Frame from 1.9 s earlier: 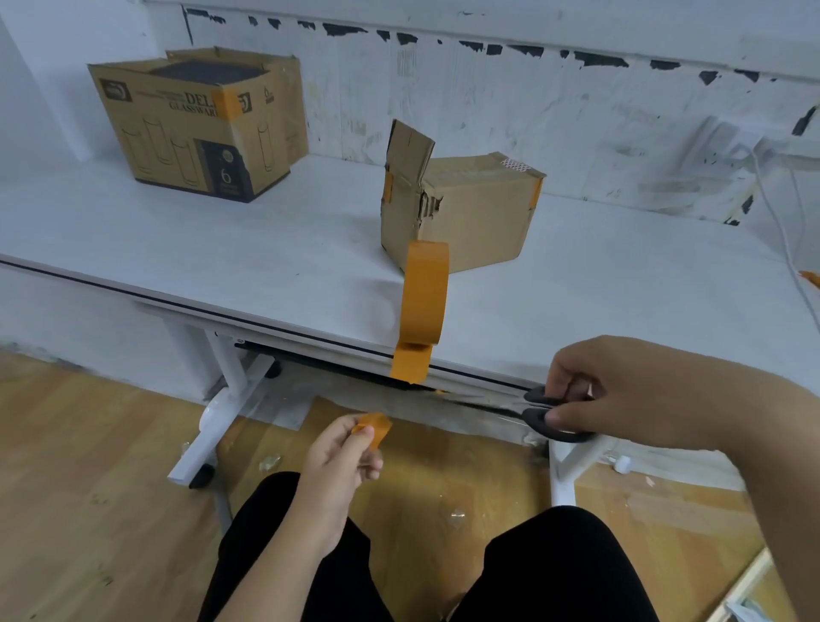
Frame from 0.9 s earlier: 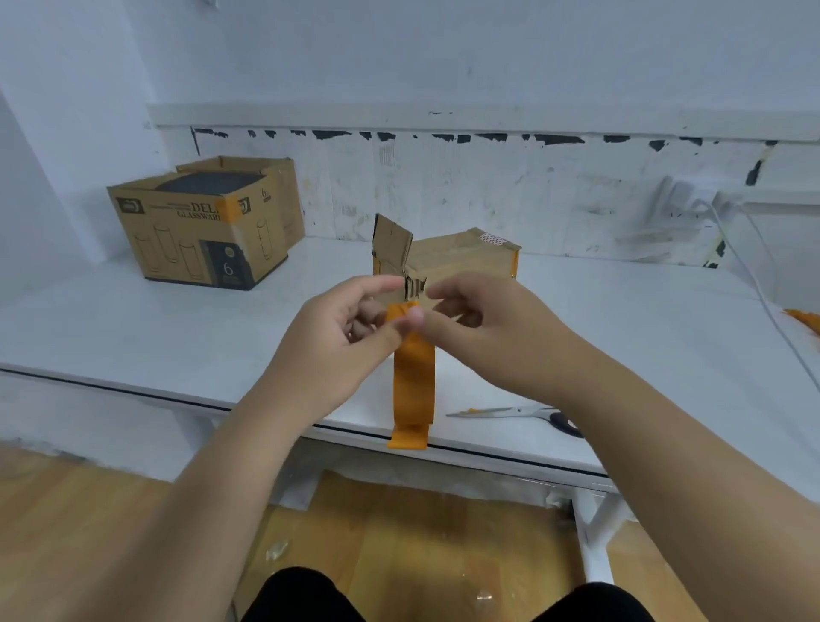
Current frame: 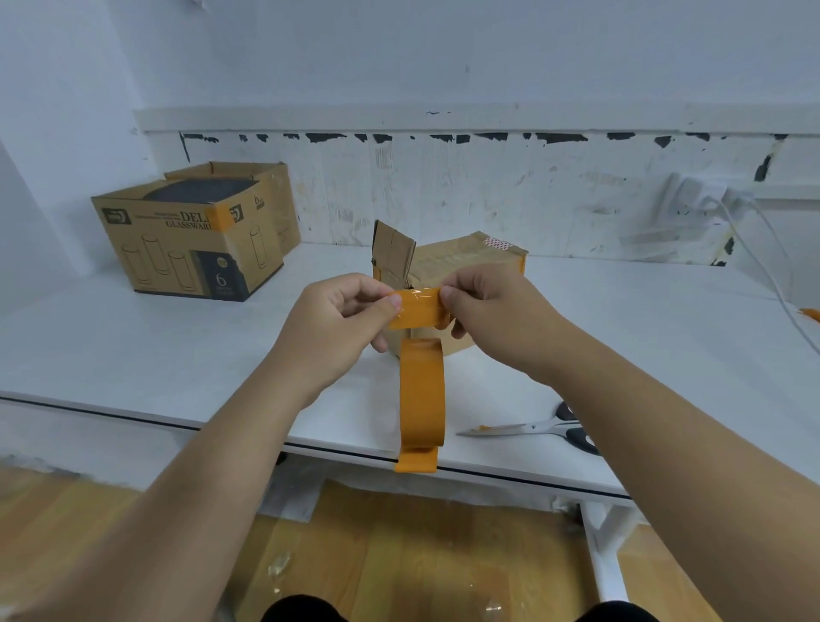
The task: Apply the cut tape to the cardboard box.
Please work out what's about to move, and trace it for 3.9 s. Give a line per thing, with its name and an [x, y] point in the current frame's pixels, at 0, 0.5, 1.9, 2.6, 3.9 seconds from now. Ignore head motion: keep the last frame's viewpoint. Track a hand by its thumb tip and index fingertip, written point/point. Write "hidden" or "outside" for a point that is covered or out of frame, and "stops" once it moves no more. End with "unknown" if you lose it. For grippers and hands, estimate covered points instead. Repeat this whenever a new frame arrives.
right hand: [447, 286]/[435, 314] [442, 292]/[436, 302] [422, 292]/[430, 292] [421, 296]/[436, 297] [420, 288]/[431, 281]

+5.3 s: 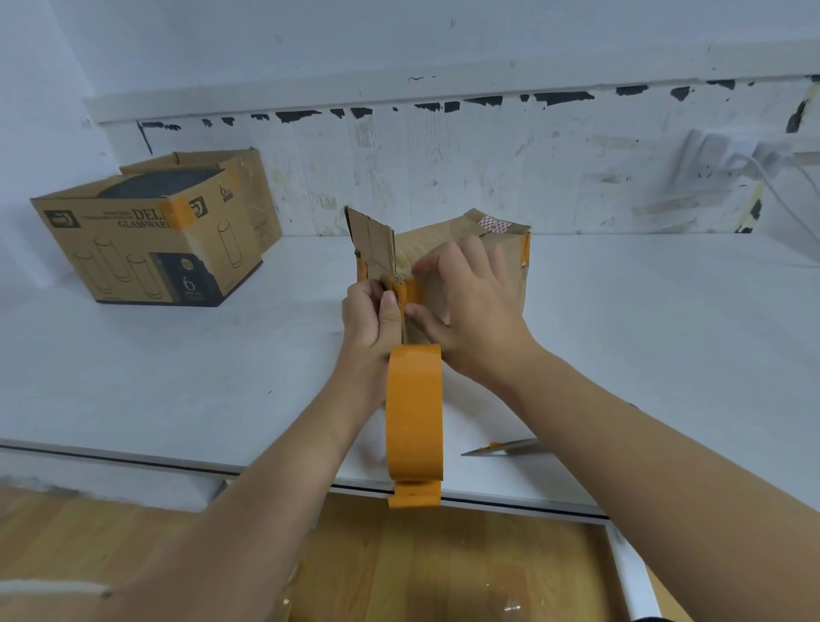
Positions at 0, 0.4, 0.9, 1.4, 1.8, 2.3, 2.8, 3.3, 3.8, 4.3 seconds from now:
left hand: [391, 290]/[397, 292] [394, 288]/[398, 289] [384, 279]/[392, 290] [385, 277]/[390, 287] [384, 276]/[394, 284] [384, 269]/[394, 281] [384, 279]/[393, 283] [381, 282]/[393, 287] [382, 277]/[394, 286] [383, 271]/[388, 286]
right hand: [405, 305]/[420, 271] [404, 301]/[418, 273] [408, 275]/[419, 273] [410, 285]/[407, 269] [405, 286]/[403, 268] [398, 283]/[407, 275] [397, 296]/[406, 270] [393, 309]/[402, 271] [406, 281]/[400, 263] [396, 288]/[406, 277]

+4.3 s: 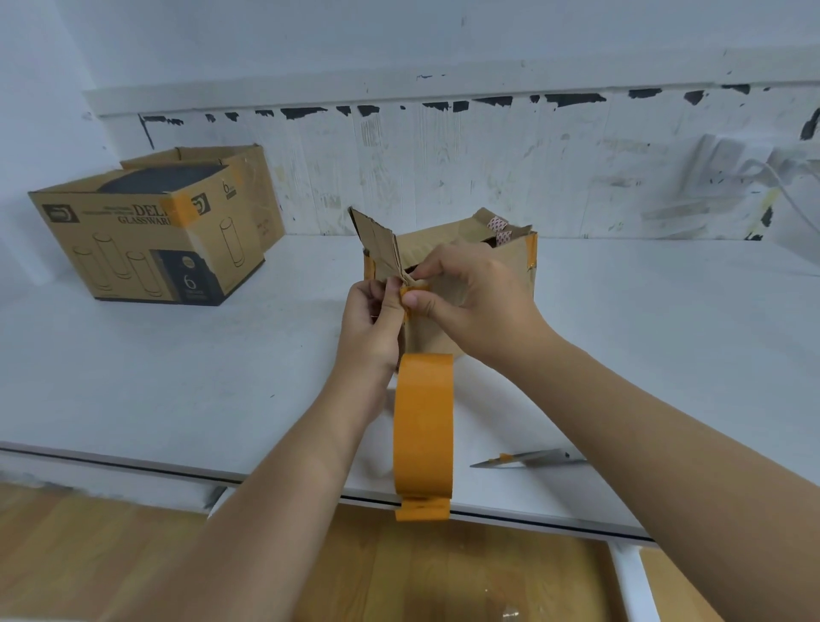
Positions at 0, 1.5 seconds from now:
left hand: [391, 274]/[397, 289] [382, 289]/[396, 300]

